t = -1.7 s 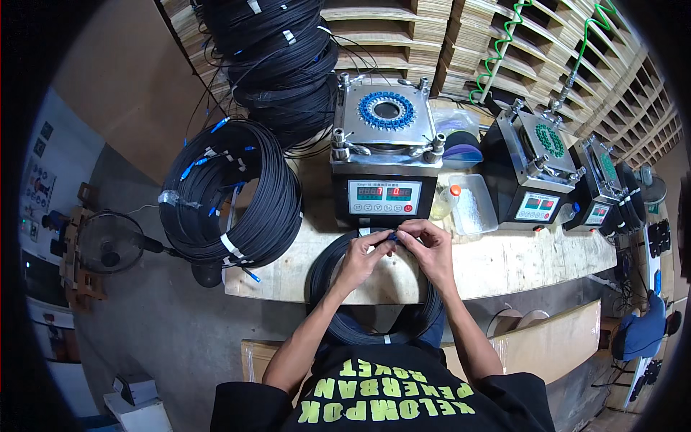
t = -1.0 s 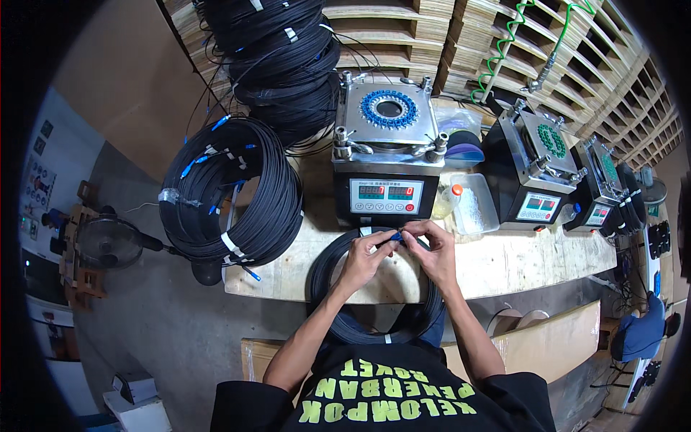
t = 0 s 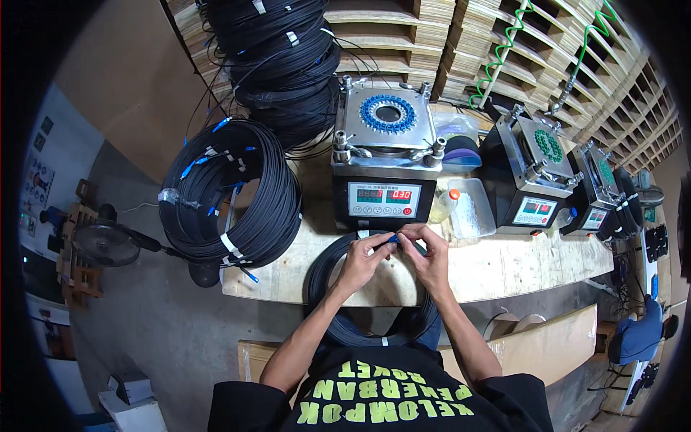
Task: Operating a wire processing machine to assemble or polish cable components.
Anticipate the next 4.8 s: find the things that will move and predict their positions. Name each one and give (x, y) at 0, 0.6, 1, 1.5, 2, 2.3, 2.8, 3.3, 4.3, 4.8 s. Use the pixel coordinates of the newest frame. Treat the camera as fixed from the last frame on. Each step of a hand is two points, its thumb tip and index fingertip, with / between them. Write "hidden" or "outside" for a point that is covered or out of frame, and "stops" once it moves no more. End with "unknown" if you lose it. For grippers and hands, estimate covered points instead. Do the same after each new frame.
left hand: (394, 245)/(397, 234) (392, 244)/(395, 235) (392, 244)/(397, 234) (388, 243)/(393, 233) (318, 267)/(328, 262) (310, 256)/(321, 256) (318, 236)/(322, 237) (342, 261)/(331, 241) (340, 258)/(343, 244) (340, 261)/(343, 245)
right hand: (401, 238)/(407, 237) (403, 243)/(406, 233) (404, 243)/(403, 232) (404, 235)/(397, 229) (428, 252)/(419, 240) (432, 249)/(422, 241) (417, 240)/(421, 243) (406, 259)/(421, 247) (413, 259)/(418, 238) (414, 262)/(413, 241)

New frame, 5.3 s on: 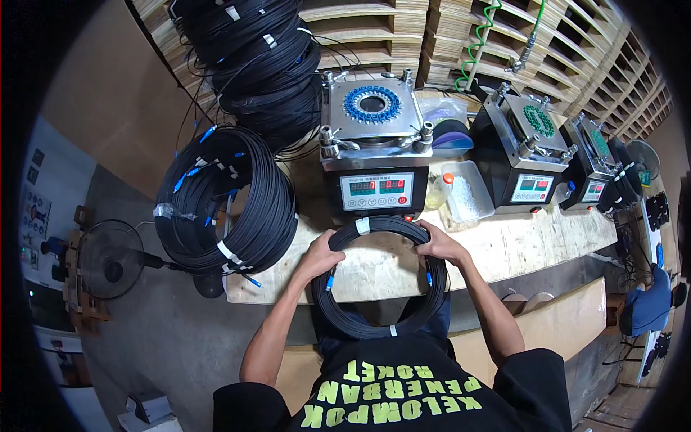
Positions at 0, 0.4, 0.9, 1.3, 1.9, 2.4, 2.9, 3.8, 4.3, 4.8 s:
black cable coil with blue connectors: (379, 276) (380, 276) (379, 277) (382, 277) (380, 276) (380, 277) (375, 277) (210, 183) (220, 190) (223, 185)
left hand: (341, 254)/(338, 242) (341, 256)/(338, 241) (338, 255)/(334, 239) (337, 259)/(336, 226) (337, 259)/(336, 231) (337, 263)/(337, 230) (335, 261)/(334, 226) (150, 194)/(155, 163) (177, 189)/(173, 165) (174, 188)/(177, 171)
right hand: (415, 253)/(410, 229) (417, 257)/(407, 226) (416, 255)/(411, 233) (418, 255)/(416, 231) (418, 252)/(415, 232) (422, 258)/(424, 225) (422, 258)/(419, 217) (233, 125)/(215, 105) (242, 138)/(232, 106) (246, 138)/(229, 107)

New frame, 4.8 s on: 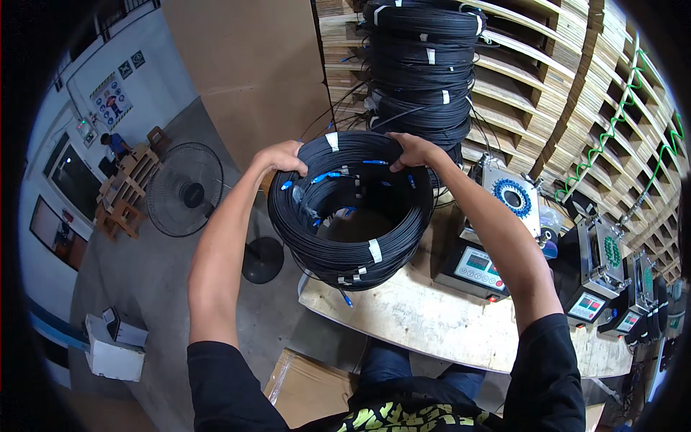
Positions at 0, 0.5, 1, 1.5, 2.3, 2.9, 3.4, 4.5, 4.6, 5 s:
black cable coil with blue connectors: (351, 200) (349, 198) (351, 197) (346, 199) (346, 195) (368, 214) stops
left hand: (302, 176)/(309, 162) (308, 174)/(311, 150) (306, 175)/(312, 153) (304, 176)/(313, 154) (306, 168)/(309, 139) (486, 264)/(492, 254) (544, 352)/(547, 349) (652, 310)/(641, 312) (649, 309)/(640, 308) (649, 308)/(642, 305)
right hand: (392, 170)/(384, 134) (386, 167)/(383, 135) (388, 168)/(387, 138) (389, 168)/(384, 138) (387, 163)/(386, 131) (538, 242)/(532, 219) (599, 364)/(600, 354) (659, 318)/(664, 314) (656, 316)/(661, 312) (655, 313)/(658, 309)

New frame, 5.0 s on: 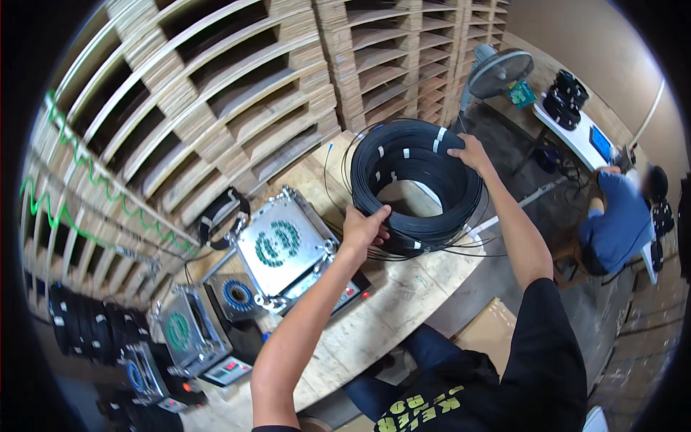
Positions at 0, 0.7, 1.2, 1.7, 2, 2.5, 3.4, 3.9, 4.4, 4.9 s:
black cable coil with blue connectors: (416, 177) (410, 195) (313, 235) (300, 277) (299, 269) (311, 273) (312, 296) (314, 315) stops
left hand: (389, 206)/(375, 213) (341, 209)/(292, 170) (232, 327)/(219, 316) (213, 335)/(210, 316) (226, 311)/(234, 290) (239, 311)/(245, 293) (241, 279)/(266, 277) (303, 309)/(292, 295) (310, 311)/(294, 293) (322, 319)/(310, 303)
right hand: (451, 153)/(456, 138) (473, 131)/(468, 100) (452, 283)/(427, 280) (381, 196)/(376, 201) (357, 205)/(347, 206) (354, 213)/(348, 213) (304, 232)/(297, 240) (315, 305)/(302, 300) (319, 312)/(304, 309) (326, 328)/(315, 326)

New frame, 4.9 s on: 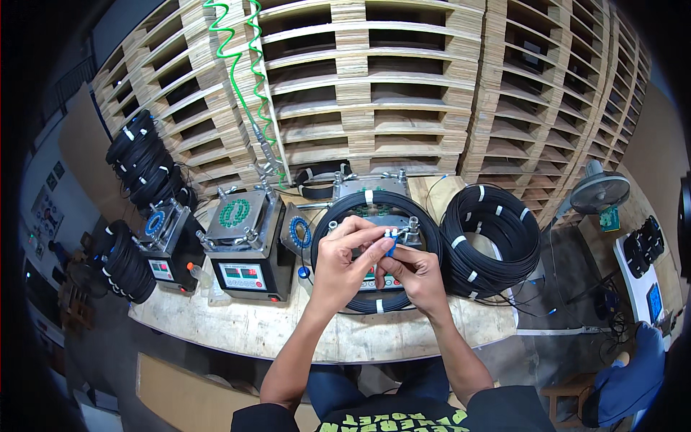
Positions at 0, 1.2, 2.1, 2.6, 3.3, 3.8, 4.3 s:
black cable coil with blue connectors: (376, 252) (376, 250) (379, 252) (377, 252) (363, 256) stops
left hand: (388, 243)/(387, 228) (365, 220)/(367, 225) (395, 243)/(389, 238) (380, 228)/(376, 228) (266, 245)/(269, 240) (216, 276)/(216, 275) (225, 285)/(226, 283)
right hand: (381, 261)/(371, 257) (395, 256)/(391, 254) (392, 260)/(390, 256) (399, 262)/(390, 253) (425, 235)/(415, 229) (442, 222)/(433, 214) (447, 214)/(438, 206)

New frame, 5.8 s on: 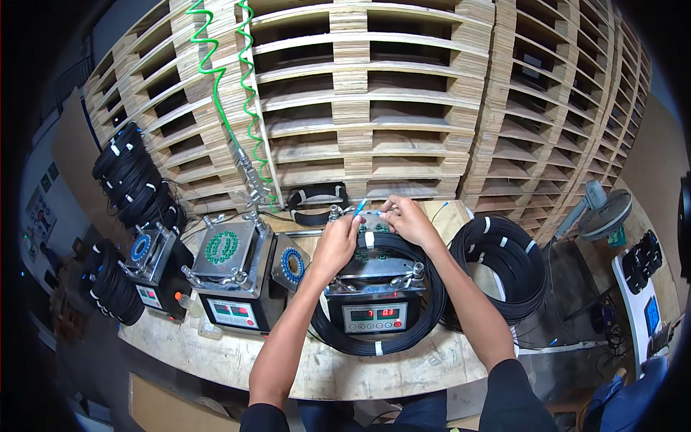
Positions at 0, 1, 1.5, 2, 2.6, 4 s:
black cable coil with blue connectors: (376, 293) (374, 293) (372, 264) (380, 306) (375, 301) (374, 290)
left hand: (358, 217)/(359, 221) (303, 240)/(307, 256) (243, 192)/(267, 215) (201, 268)/(241, 273) (267, 308)/(283, 289) (303, 379)/(320, 362)
right hand: (380, 216)/(383, 213) (434, 235)/(436, 239) (481, 194)/(471, 199) (518, 233)/(503, 231) (457, 283)/(448, 284) (444, 330)/(442, 322)

